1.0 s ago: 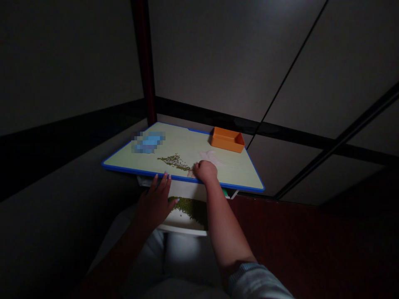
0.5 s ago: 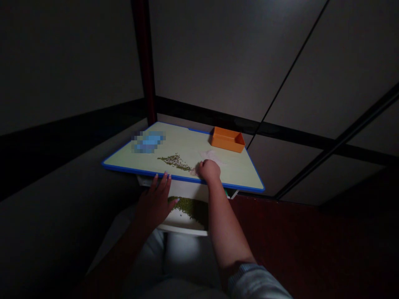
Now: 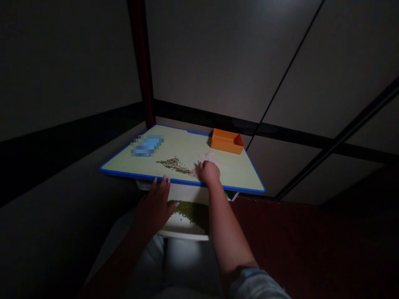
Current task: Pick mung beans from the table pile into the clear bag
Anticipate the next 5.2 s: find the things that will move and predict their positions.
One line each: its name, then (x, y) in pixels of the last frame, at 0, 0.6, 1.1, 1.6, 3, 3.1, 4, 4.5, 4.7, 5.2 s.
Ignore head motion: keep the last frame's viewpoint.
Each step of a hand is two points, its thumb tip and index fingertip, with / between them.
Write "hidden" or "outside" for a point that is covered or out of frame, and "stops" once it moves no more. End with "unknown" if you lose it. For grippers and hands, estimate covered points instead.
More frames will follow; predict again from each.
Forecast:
small clear pinkish plastic bag: (195, 171) (188, 168) (184, 171) (186, 170) (194, 168) (194, 168) (197, 168) (194, 168) (194, 168) (192, 171)
right hand: (200, 162)/(201, 169) (192, 160)/(195, 165) (187, 164)/(191, 169) (192, 163)/(192, 167) (197, 161)/(200, 166) (197, 161)/(200, 167) (199, 161)/(202, 167) (197, 161)/(200, 165) (196, 161)/(199, 166) (196, 164)/(199, 169)

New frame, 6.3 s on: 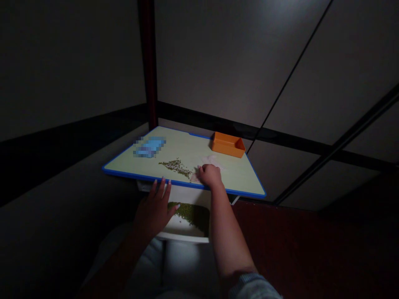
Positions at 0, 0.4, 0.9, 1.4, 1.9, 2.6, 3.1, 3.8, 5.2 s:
small clear pinkish plastic bag: (195, 175) (194, 175) (193, 176) (192, 175) (191, 175) (201, 171) (203, 169) (198, 172) (203, 170)
right hand: (199, 167)/(202, 173) (199, 166)/(201, 172) (197, 168)/(199, 174) (195, 167)/(198, 174) (193, 167)/(196, 172) (204, 163)/(207, 168) (207, 163)/(209, 167) (200, 164)/(203, 171) (207, 164)/(209, 168)

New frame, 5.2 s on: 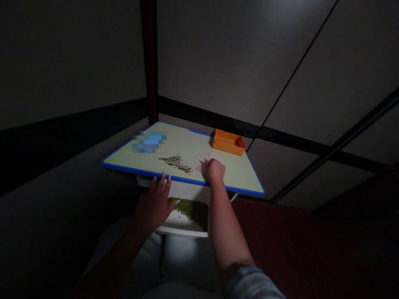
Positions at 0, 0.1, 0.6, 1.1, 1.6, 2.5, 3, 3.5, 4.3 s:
small clear pinkish plastic bag: (203, 167) (202, 167) (201, 167) (199, 167) (200, 167) (204, 161) (197, 164) (205, 161) (208, 158)
right hand: (207, 160)/(209, 165) (206, 160)/(209, 164) (204, 160)/(207, 165) (201, 159)/(204, 164) (203, 160)/(206, 165) (207, 155)/(209, 159) (200, 157)/(203, 161) (211, 153)/(212, 158) (216, 152)/(213, 157)

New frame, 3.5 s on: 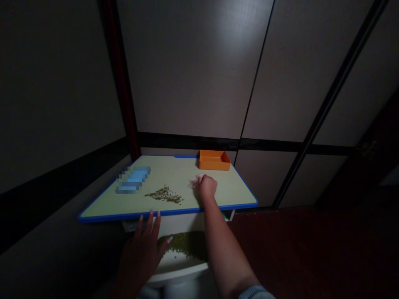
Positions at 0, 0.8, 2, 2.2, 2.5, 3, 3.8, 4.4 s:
small clear pinkish plastic bag: (195, 185) (197, 182) (192, 187) (192, 188) (194, 188) (191, 188) (194, 185) (179, 192)

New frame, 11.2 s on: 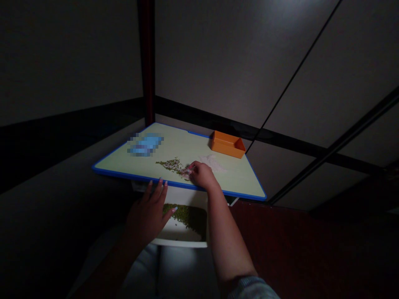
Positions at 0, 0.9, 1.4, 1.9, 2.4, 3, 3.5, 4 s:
small clear pinkish plastic bag: (186, 172) (184, 178) (184, 178) (182, 178) (182, 177) (179, 179) (190, 175) (185, 175)
right hand: (191, 173)/(189, 169) (190, 177)/(187, 174) (190, 177)/(187, 175) (191, 179)/(187, 176) (189, 179)/(187, 180) (186, 178)/(187, 181) (193, 177)/(195, 178) (188, 177)/(189, 177)

